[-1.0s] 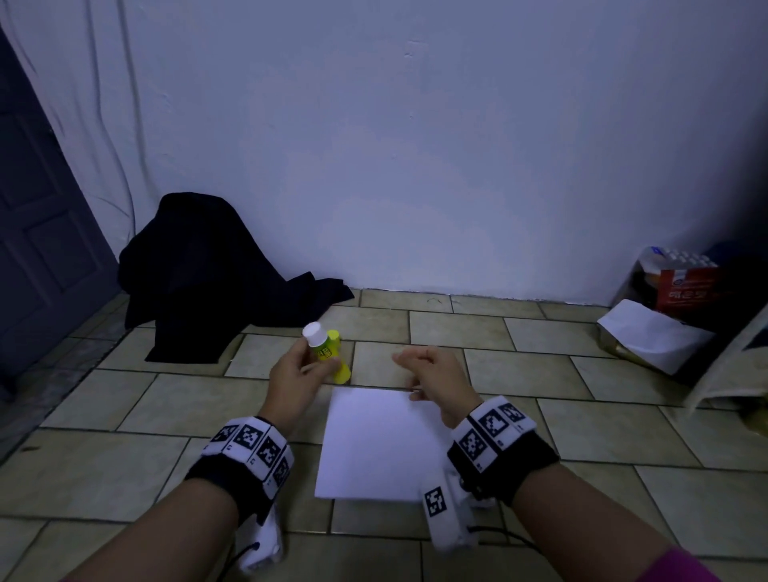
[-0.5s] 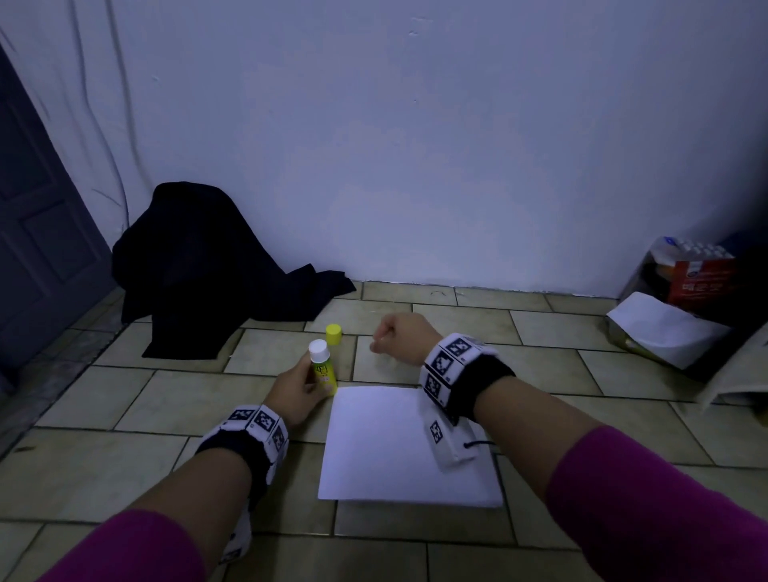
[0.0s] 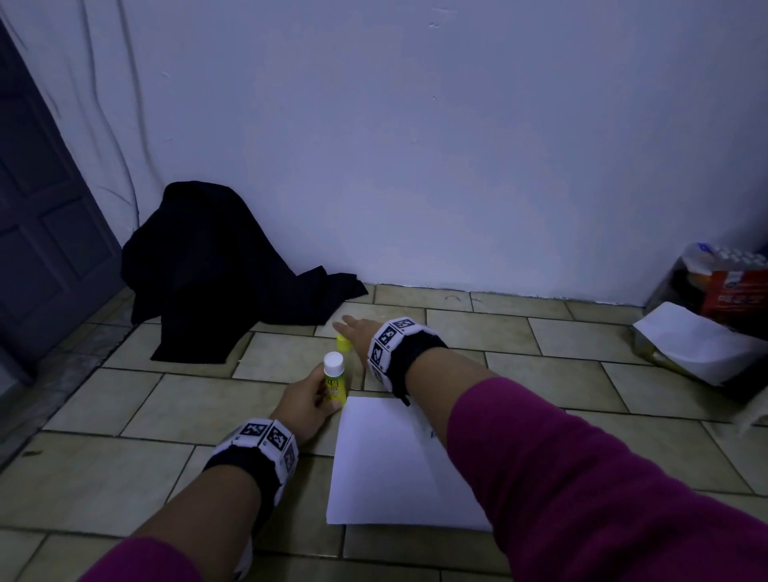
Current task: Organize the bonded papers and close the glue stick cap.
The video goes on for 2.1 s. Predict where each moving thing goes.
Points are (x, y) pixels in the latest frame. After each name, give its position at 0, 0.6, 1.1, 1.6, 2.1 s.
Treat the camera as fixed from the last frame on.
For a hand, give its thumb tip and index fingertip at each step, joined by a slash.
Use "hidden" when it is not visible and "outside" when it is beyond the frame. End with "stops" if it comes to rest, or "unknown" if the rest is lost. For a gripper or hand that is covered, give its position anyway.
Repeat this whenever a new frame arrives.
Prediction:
yellow glue stick: (335, 378) (333, 374) (384, 344) (414, 349) (407, 359)
yellow glue stick cap: (343, 342) (383, 357) (429, 328) (463, 340) (440, 360)
left hand: (337, 401)/(335, 364) (334, 400)/(335, 373) (391, 364)/(383, 363) (407, 367)/(413, 352) (399, 374)/(404, 359)
right hand: (359, 361)/(337, 321) (386, 353)/(387, 343) (432, 339)/(432, 316) (458, 353)/(453, 325) (437, 332)/(440, 364)

